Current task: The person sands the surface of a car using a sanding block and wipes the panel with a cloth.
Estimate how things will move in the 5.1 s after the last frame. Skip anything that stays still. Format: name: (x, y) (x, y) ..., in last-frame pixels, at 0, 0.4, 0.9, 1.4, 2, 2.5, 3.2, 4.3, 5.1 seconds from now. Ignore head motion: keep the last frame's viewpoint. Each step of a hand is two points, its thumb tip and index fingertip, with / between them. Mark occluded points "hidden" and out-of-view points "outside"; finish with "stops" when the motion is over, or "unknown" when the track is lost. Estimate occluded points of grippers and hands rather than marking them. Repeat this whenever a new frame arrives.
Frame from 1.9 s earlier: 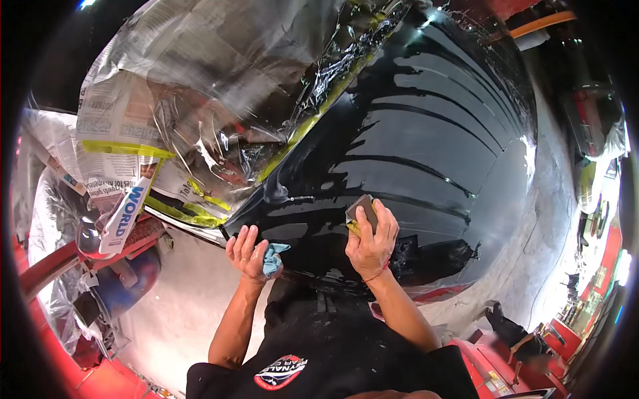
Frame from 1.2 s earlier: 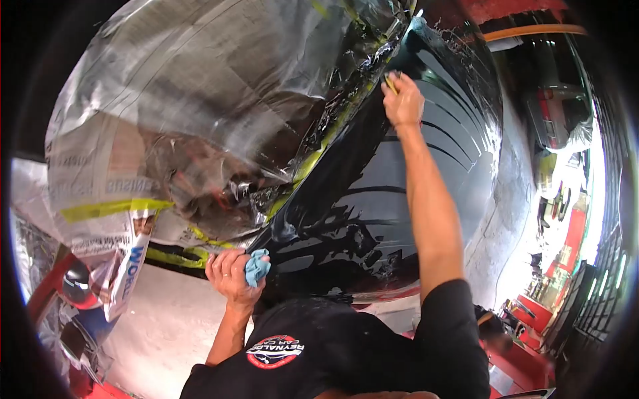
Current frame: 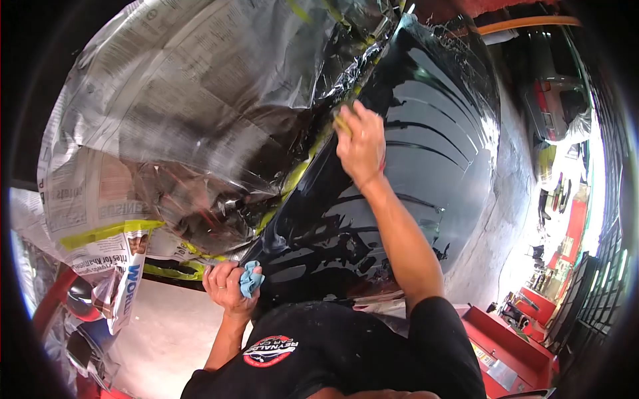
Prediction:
yellow sanding block wrapped in dark sandpaper: (344, 117) (342, 110) (363, 82) (397, 33) (388, 61) (398, 33) (396, 43) (382, 68) (389, 45)
right hand: (344, 129)/(342, 109) (338, 134)/(339, 110) (358, 94)/(365, 77) (392, 36)/(395, 33) (382, 61)/(387, 57) (398, 39)/(393, 27) (399, 51)/(392, 37) (389, 76)/(378, 61) (385, 56)/(383, 44)

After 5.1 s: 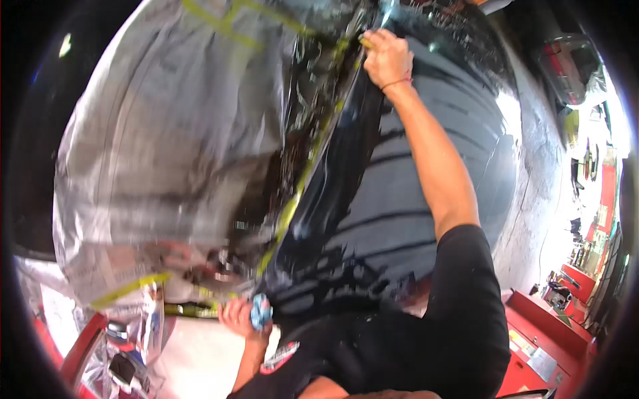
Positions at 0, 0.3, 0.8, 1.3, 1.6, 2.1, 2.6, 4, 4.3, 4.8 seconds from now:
yellow sanding block wrapped in dark sandpaper: (368, 41) (288, 252) (433, 291) (454, 275) (454, 274) (451, 276) (489, 257) stops
light blue cloth: (261, 312) (259, 311) (277, 319) (301, 311) (320, 301) (444, 271) (441, 269) stops
left hand: (265, 306)/(251, 305) (260, 302)/(250, 303) (288, 315)/(266, 308) (307, 307)/(300, 295) (318, 299)/(321, 285) (440, 272)/(451, 258) (437, 270)/(448, 256) (434, 270)/(446, 254) (432, 272)/(444, 255) (430, 274)/(443, 256)
right hand: (368, 54)/(362, 41) (295, 263)/(283, 250) (425, 292)/(438, 285) (449, 275)/(459, 269) (449, 275)/(459, 269) (445, 282)/(454, 273) (486, 258)/(492, 253) stops

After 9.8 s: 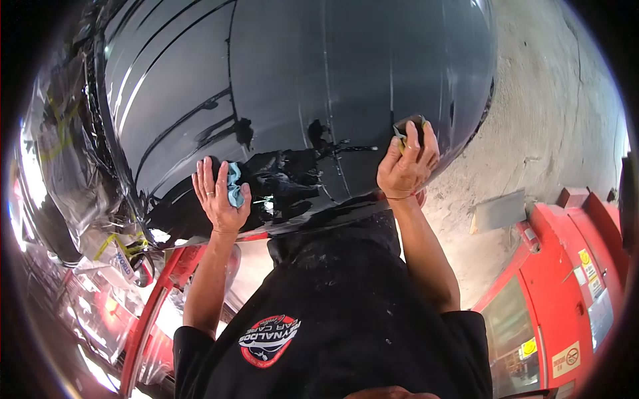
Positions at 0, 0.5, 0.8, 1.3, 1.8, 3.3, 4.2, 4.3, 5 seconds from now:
yellow sanding block wrapped in dark sandpaper: (409, 133) (410, 134) (413, 137) (429, 203) (428, 211) (468, 114) (462, 102) (441, 120) (443, 121)
light blue cloth: (234, 186) (233, 177) (233, 178) (283, 177) (412, 225) (380, 126) (384, 127) (372, 117) (376, 54)
left hand: (243, 184)/(225, 161) (239, 176)/(226, 157) (240, 176)/(224, 158) (290, 173)/(280, 159) (435, 222)/(416, 215) (385, 127)/(402, 104) (387, 132)/(400, 108) (376, 117)/(391, 93) (412, 73)/(390, 36)
right hand: (399, 137)/(411, 122) (399, 143)/(415, 126) (399, 147)/(417, 133) (423, 206)/(435, 197) (419, 218)/(431, 208) (461, 119)/(475, 105) (454, 104)/(470, 92) (430, 131)/(446, 115) (430, 126)/(445, 113)

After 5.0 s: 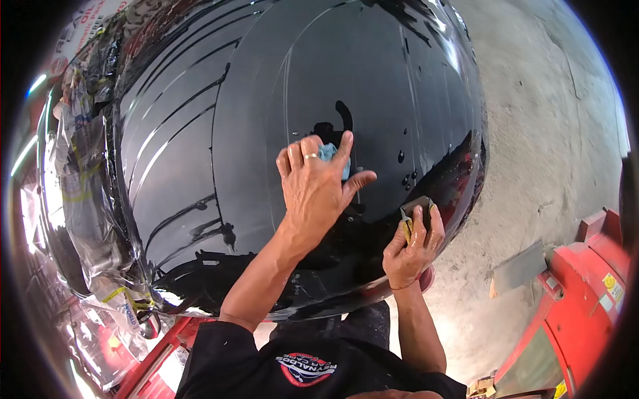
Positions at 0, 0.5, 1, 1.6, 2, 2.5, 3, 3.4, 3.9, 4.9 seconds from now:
yellow sanding block wrapped in dark sandpaper: (416, 215) (416, 215) (416, 217) (435, 113) (425, 114) (406, 135) (374, 95) (317, 94) (299, 160) (316, 126)
light blue cloth: (334, 161) (345, 173) (367, 164) (372, 170) (402, 233) hidden hidden hidden hidden hidden
left hand: (373, 175)/(348, 137) (374, 176)/(364, 163) (379, 176)/(380, 154) (381, 172)/(383, 152) (399, 234)/(415, 225) (397, 249)/(416, 243) (400, 249)/(415, 242) (403, 244)/(409, 241) (405, 241)/(411, 238) (406, 245)/(415, 233)
right hand: (403, 223)/(418, 207) (403, 223)/(419, 207) (404, 222)/(418, 208) (429, 118)/(434, 104) (426, 130)/(428, 107) (413, 149)/(406, 118) (377, 117)/(370, 101) (331, 108)/(316, 95) (322, 163)/(294, 161) (334, 141)/(312, 125)

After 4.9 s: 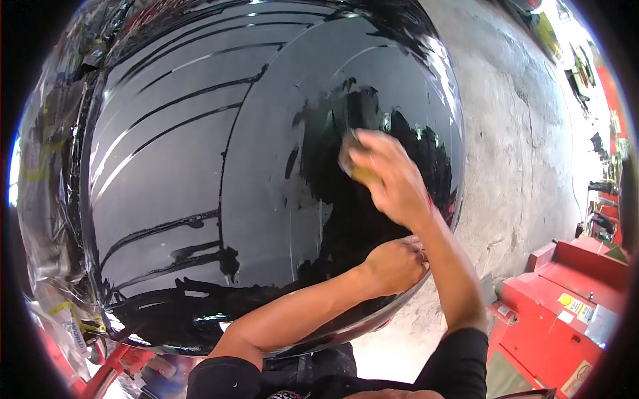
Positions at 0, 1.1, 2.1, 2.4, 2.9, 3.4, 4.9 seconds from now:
yellow sanding block wrapped in dark sandpaper: (356, 157) (362, 42) (304, 101) (294, 37) (286, 87) (327, 66) (376, 318)
left hand: (418, 274)/(422, 264) (419, 267)/(428, 253) (414, 270)/(412, 267) (428, 263)/(437, 252) (415, 271)/(422, 259) (423, 265)/(433, 249) (415, 261)/(431, 243)
right hand: (369, 174)/(355, 155) (359, 45)/(362, 37) (316, 110)/(300, 97) (295, 47)/(292, 40) (293, 93)/(278, 79) (323, 75)/(322, 60) (375, 316)/(375, 316)

